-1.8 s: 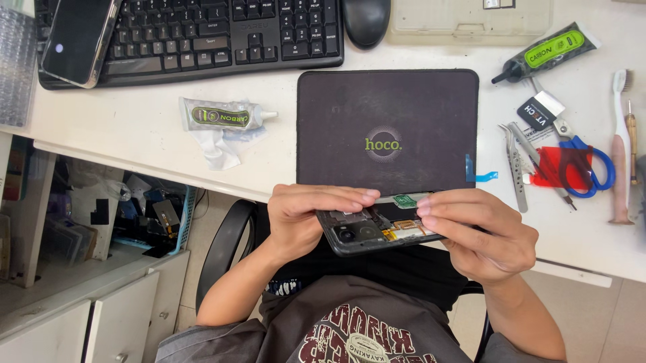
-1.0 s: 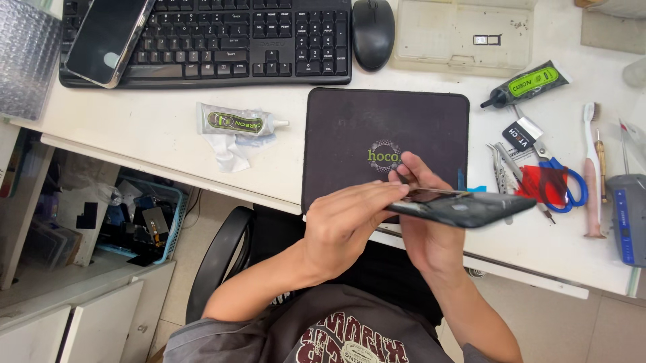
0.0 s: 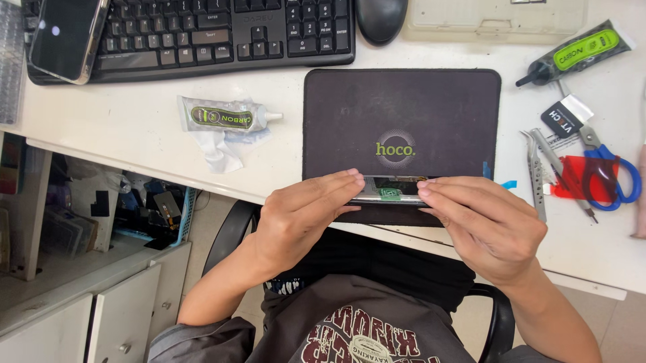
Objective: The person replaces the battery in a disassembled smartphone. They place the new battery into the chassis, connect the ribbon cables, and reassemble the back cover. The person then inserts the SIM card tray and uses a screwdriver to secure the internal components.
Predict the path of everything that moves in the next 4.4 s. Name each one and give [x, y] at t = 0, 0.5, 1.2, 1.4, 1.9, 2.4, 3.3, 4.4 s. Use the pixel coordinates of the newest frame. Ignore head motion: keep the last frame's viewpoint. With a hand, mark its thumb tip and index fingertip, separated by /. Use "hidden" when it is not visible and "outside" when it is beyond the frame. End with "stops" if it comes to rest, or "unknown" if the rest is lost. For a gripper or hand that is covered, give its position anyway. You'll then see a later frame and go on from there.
black OPPO smartphone with open back: [389, 192] [389, 197] [418, 219] [434, 219] [458, 234] [431, 205] [436, 240] [365, 232]
left hand: [350, 206]/[358, 179] [349, 207]/[353, 179] [376, 248]/[407, 218] [412, 249]/[431, 208] [424, 238]/[443, 214] [394, 232]/[388, 164] [396, 268]/[401, 249] [360, 304]/[389, 220]
right hand: [427, 201]/[426, 190] [441, 198]/[436, 193] [456, 239]/[451, 215] [487, 243]/[478, 221] [492, 247]/[494, 211] [488, 203]/[491, 193] [488, 246]/[502, 235] [437, 245]/[436, 224]

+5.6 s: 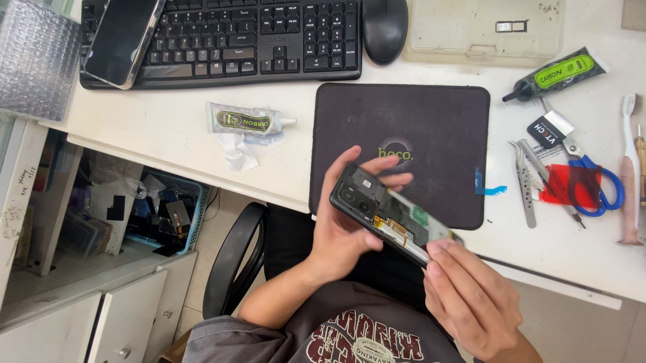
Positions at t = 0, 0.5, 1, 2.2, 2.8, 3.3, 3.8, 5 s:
black OPPO smartphone with open back: [394, 217] [384, 223] [380, 245] [395, 228] [386, 225] [379, 233] [378, 229] [403, 215]
left hand: [381, 252]/[356, 147] [364, 267]/[348, 139] [348, 274]/[366, 147] [383, 256]/[355, 159] [371, 255]/[343, 159] [356, 274]/[340, 166] [353, 267]/[340, 161] [392, 239]/[364, 149]
right hand: [428, 258]/[433, 257] [405, 280]/[409, 278] [372, 322]/[407, 253] [392, 269]/[392, 260] [410, 270]/[382, 256] [401, 281]/[370, 267] [396, 279]/[372, 261] [415, 266]/[402, 244]

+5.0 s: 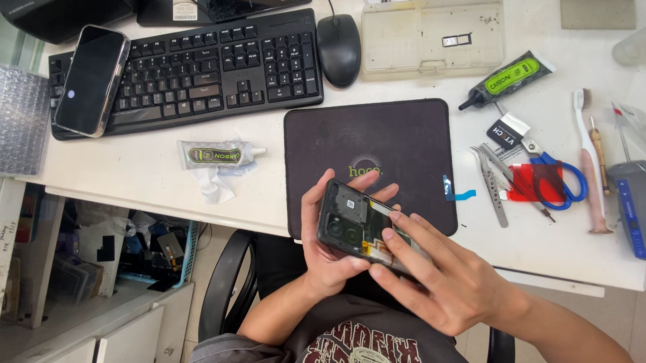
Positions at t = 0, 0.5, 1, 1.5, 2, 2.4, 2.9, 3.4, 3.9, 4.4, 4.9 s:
black OPPO smartphone with open back: [376, 230] [400, 192] [393, 176] [383, 191] [387, 218] [386, 234] [386, 233] [366, 233] [371, 250] [393, 187] [392, 164]
left hand: [365, 256]/[331, 168] [388, 202]/[352, 143] [344, 194]/[332, 141] [336, 201]/[323, 159] [349, 221]/[328, 185] [338, 228]/[322, 193] [340, 223]/[318, 188] [335, 220]/[306, 174] [336, 244]/[330, 229] [390, 195]/[384, 174] [378, 169]/[380, 148]
right hand: [394, 278]/[377, 258] [445, 219]/[447, 180] [434, 187]/[425, 157] [424, 205]/[413, 176] [433, 229]/[423, 198] [434, 286]/[437, 224] [428, 279]/[438, 237] [425, 280]/[441, 236] [443, 257]/[433, 230] [435, 168]/[423, 150] [416, 155]/[397, 126]

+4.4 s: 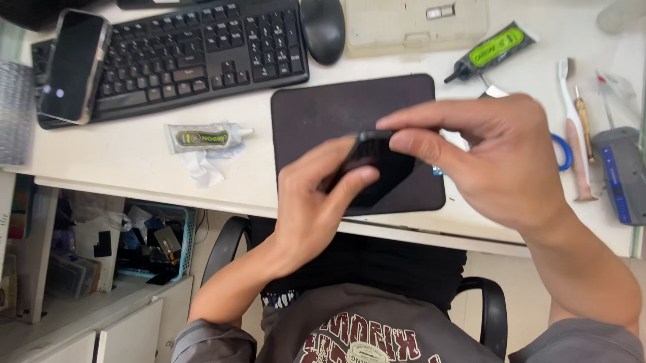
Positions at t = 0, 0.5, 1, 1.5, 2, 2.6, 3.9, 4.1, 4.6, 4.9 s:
black OPPO smartphone with open back: [371, 166] [369, 144] [366, 143] [362, 147] [370, 147] [370, 149] [366, 159] [343, 152] [310, 144] [308, 151]
left hand: [369, 174]/[364, 155] [357, 150]/[359, 129] [348, 139]/[343, 126] [347, 145]/[340, 130] [350, 147]/[341, 133] [349, 150]/[345, 136] [360, 164]/[349, 149] [295, 132]/[292, 122] [230, 116]/[237, 102] [226, 128]/[234, 114]
right hand: [409, 143]/[398, 127] [389, 131]/[371, 104] [389, 141]/[374, 112] [387, 146]/[372, 122] [388, 149]/[379, 103] [398, 150]/[383, 100] [391, 149]/[382, 94] [407, 144]/[379, 86] [370, 202]/[370, 179] [367, 196]/[369, 182]

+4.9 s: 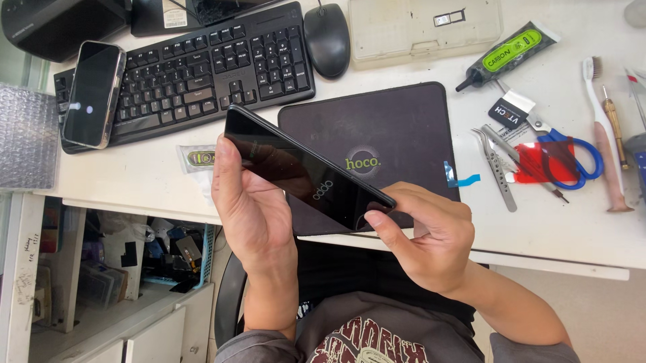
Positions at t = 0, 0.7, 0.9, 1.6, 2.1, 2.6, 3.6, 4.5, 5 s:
black OPPO smartphone with open back: [308, 168] [356, 234] [363, 243] [389, 254] [361, 264] [359, 271] [366, 216] [375, 193] [312, 184]
SIM card tray: [449, 17] [449, 17] [449, 17] [449, 17] [449, 17] [449, 17] [449, 17] [449, 17] [435, 33]
left hand: [221, 148]/[229, 132] [273, 229]/[275, 209] [281, 239]/[286, 212] [301, 260]/[305, 242] [284, 263]/[289, 247] [282, 271]/[283, 254] [345, 266]/[347, 256] [366, 244]/[379, 235] [263, 199]/[260, 186]
right hand: [373, 214]/[375, 199] [437, 235]/[435, 219] [443, 243]/[441, 225] [460, 252]/[464, 230] [437, 273]/[438, 249] [436, 274]/[434, 254] [443, 194]/[450, 157] [541, 156]/[543, 133] [440, 28]/[441, 18]

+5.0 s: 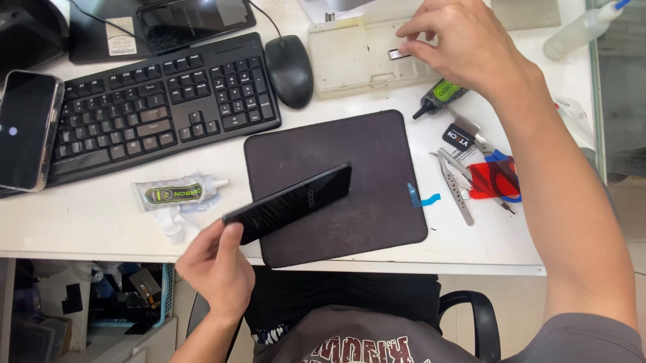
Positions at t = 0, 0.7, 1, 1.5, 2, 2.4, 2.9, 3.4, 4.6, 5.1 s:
black OPPO smartphone with open back: [289, 204] [321, 219] [327, 218] [330, 225] stops
SIM card tray: [401, 52] [397, 56] [388, 97] [371, 168] [371, 168] [371, 168] [371, 168] [373, 174] stops
small white SIM card: [395, 53] [395, 53] [395, 53] [396, 57] hidden hidden hidden [374, 173] [371, 175] [369, 177]
left hand: [238, 224]/[233, 210] [272, 214]/[271, 215] [273, 215]/[270, 214] [275, 225]/[272, 218] stops
right hand: [404, 47]/[405, 38] [397, 64]/[403, 56] [377, 170]/[376, 166] [404, 58]/[405, 52] [408, 53]/[410, 48] [407, 125]/[403, 118] [386, 172]/[372, 165] [376, 172]/[371, 171] [383, 180]/[372, 170] [376, 187]/[369, 173]

